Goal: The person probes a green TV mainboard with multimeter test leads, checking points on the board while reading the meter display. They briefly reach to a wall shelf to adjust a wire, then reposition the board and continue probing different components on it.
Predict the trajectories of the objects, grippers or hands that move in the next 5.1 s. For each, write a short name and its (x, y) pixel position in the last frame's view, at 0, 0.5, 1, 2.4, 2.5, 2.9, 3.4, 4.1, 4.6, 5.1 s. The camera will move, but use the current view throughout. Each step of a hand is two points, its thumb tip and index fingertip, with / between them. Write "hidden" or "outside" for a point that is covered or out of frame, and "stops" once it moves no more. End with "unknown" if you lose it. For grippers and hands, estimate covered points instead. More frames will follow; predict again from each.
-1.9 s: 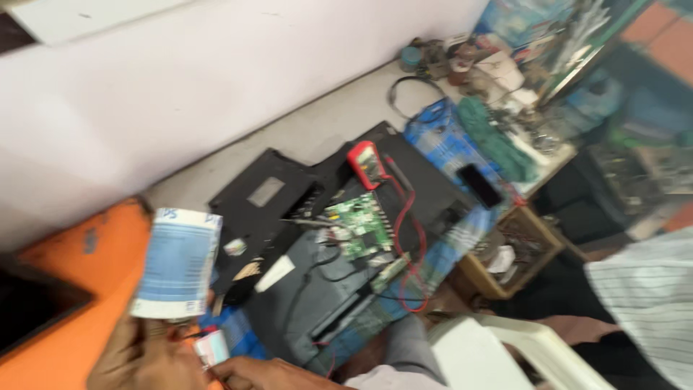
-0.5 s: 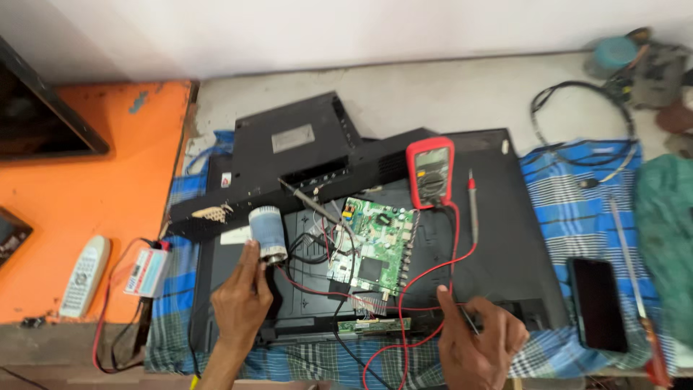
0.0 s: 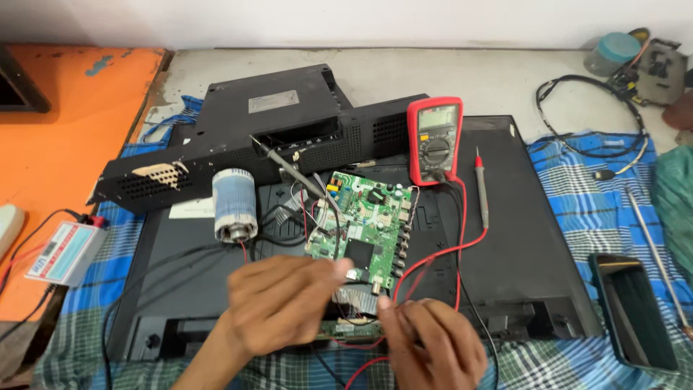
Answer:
thin red wire: (245, 251) (369, 337) (348, 305) (416, 204) (416, 205) (413, 206) (418, 215) (390, 227) (400, 220) (387, 224)
thin gray wire: hidden hidden hidden (334, 197) (337, 197) (312, 204) (304, 222) (315, 214) stops
left hand: (318, 276)/(335, 257) (384, 320)/(402, 301) (383, 274)/(389, 259) (379, 161)/(374, 138) (381, 167)/(380, 152) (371, 176)/(371, 169) (346, 187)/(347, 178) (341, 183)/(342, 176) stops
right hand: (404, 317)/(388, 300) (360, 350)/(340, 353) (401, 266)/(418, 241) (393, 172)/(400, 161) (393, 174)/(399, 164) (390, 187)/(396, 176) (389, 194)/(386, 179) (371, 204)/(371, 188) (377, 197)/(375, 186) (366, 200)/(367, 192)

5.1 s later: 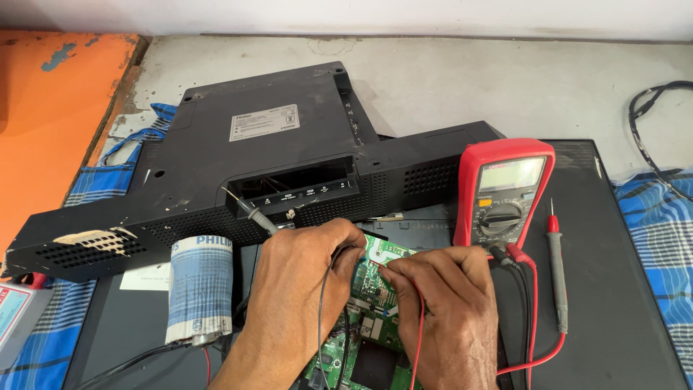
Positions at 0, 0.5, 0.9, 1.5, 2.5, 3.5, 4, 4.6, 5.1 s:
red-tipped multimeter probe: (558, 271) (558, 271) (558, 271) (558, 271) (558, 271) (558, 271) (558, 271) (558, 271) (557, 232)
thin red wire: (420, 320) (418, 321) (417, 321) (417, 324) (418, 324) (417, 322) (416, 327) outside (161, 261)
thin gray wire: (322, 303) (321, 305) (321, 306) (321, 306) (321, 305) (323, 305) (325, 306) outside hidden
left hand: (358, 252)/(357, 247) (357, 255)/(358, 245) (357, 255)/(359, 245) (357, 255)/(357, 247) (359, 254)/(359, 247) (358, 254)/(359, 248) (355, 251)/(352, 247) (289, 306)/(289, 277) (62, 383)/(56, 334)
right hand: (391, 275)/(393, 265) (386, 279)/(387, 270) (384, 281)/(384, 269) (385, 281)/(385, 269) (384, 279)/(385, 266) (383, 277)/(385, 265) (385, 276)/(385, 267) (434, 345)/(435, 316) (561, 255)/(573, 227)

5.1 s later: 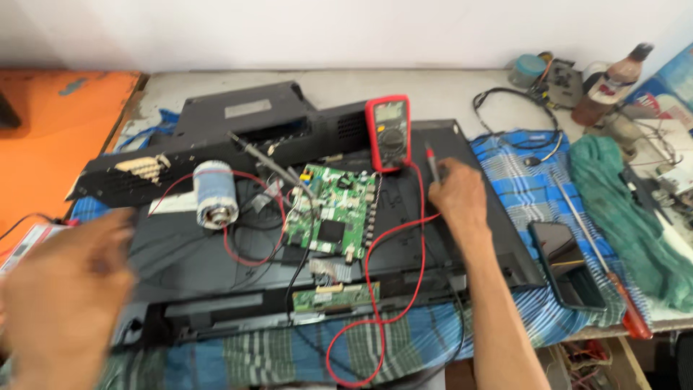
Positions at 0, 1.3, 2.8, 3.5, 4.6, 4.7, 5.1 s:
red-tipped multimeter probe: (433, 168) (521, 240) (388, 211) (409, 228) (347, 241) (347, 241) (343, 235)
black-tipped multimeter probe: (271, 165) (274, 155) (294, 175) (327, 219) (303, 230) (304, 230) (299, 225)
left hand: (113, 271)/(116, 230) (259, 157)/(273, 149) (301, 175)/(313, 175) (335, 212)/(343, 193) (322, 187)/(318, 206) (325, 189)/(320, 207) (316, 181)/(315, 198)
right hand: (438, 180)/(441, 163) (531, 249)/(536, 228) (375, 200)/(373, 188) (393, 210)/(399, 197) (401, 159)/(406, 142) (395, 147)/(402, 132) (387, 148)/(402, 136)

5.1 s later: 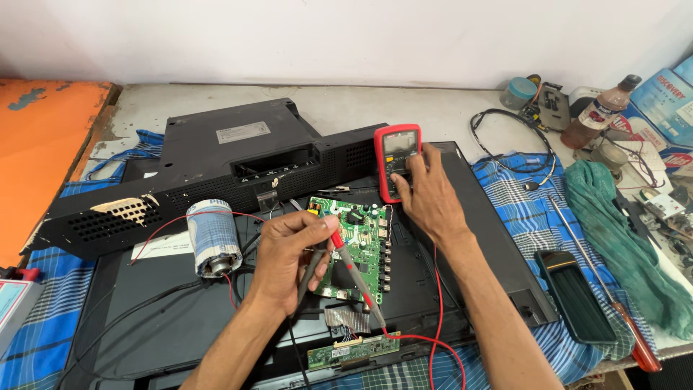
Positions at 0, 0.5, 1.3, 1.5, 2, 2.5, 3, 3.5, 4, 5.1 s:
red-tipped multimeter probe: (358, 281) (352, 272) (352, 272) (352, 273) (353, 276) (349, 277) (359, 263) (364, 277) (362, 278) (360, 282)
left hand: (328, 222)/(327, 240) (319, 214)/(317, 234) (323, 215)/(324, 232) (324, 215)/(326, 233) (326, 216)/(327, 235) (327, 220)/(326, 234) (336, 224)/(339, 232) (336, 227)/(333, 247) stops
right hand: (394, 177)/(410, 164) (397, 167)/(408, 166) (413, 164)/(426, 164) (411, 160)/(416, 168) (412, 163)/(407, 178) (413, 174)/(428, 178) (353, 274)/(360, 253) (360, 280)/(360, 261) (359, 284)/(360, 262) (412, 177)/(399, 173)

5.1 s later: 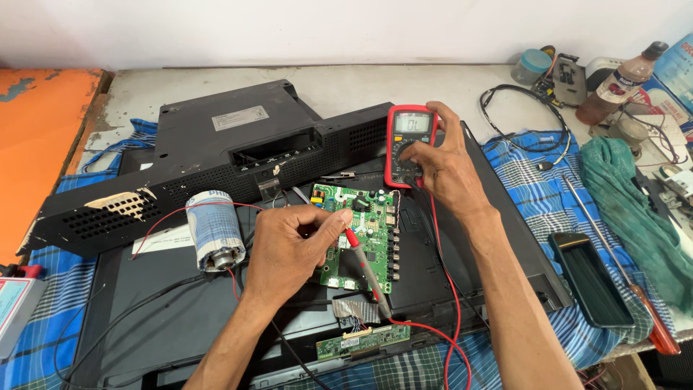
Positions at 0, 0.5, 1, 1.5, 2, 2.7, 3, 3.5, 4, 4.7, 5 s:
red-tipped multimeter probe: (368, 272) (366, 274) (445, 238) (438, 233) (418, 248) (414, 247) (411, 239) (403, 244) stops
black-tipped multimeter probe: hidden hidden (289, 276) (328, 246) (279, 238) (291, 231) (306, 226) (312, 227) stops
left hand: (347, 217)/(342, 237) (343, 215)/(339, 241) (317, 205)/(317, 197) (325, 237)/(327, 165) (328, 214)/(332, 196) (337, 220)/(327, 212) (338, 224)/(333, 213) stops
right hand: (420, 160)/(407, 156) (391, 223)/(396, 204) (420, 216)/(427, 203) (416, 214)/(416, 202) (393, 230)/(388, 219) (387, 229)/(380, 221) (384, 228)/(381, 217) (375, 232)/(376, 226) stops

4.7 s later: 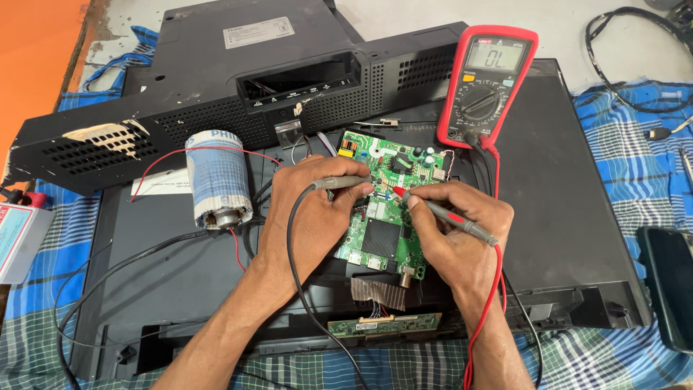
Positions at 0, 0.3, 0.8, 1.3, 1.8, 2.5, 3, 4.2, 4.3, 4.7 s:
red-tipped multimeter probe: (445, 214) (445, 213) (445, 216) (445, 216) (448, 212) (441, 206) (439, 205) (462, 209) (461, 209) (449, 224)
black-tipped multimeter probe: (342, 182) (342, 181) (342, 183) (341, 183) (339, 180) (339, 180) (339, 181) (328, 178) (326, 179) (332, 185)
left hand: (370, 188)/(366, 174) (372, 187)/(368, 173) (371, 189)/(367, 175) (370, 190)/(366, 176) (371, 187)/(363, 176) (368, 188)/(363, 176) (369, 189)/(362, 176) (365, 189)/(360, 181) (363, 190)/(359, 181) (366, 195)/(361, 187)
right hand: (414, 196)/(415, 190) (414, 195)/(415, 189) (414, 198)/(416, 192) (413, 198)/(414, 192) (415, 194)/(415, 186) (411, 187)/(413, 185) (408, 187)/(410, 184) (425, 190)/(426, 184) (422, 203)/(425, 188) (414, 210)/(412, 205)

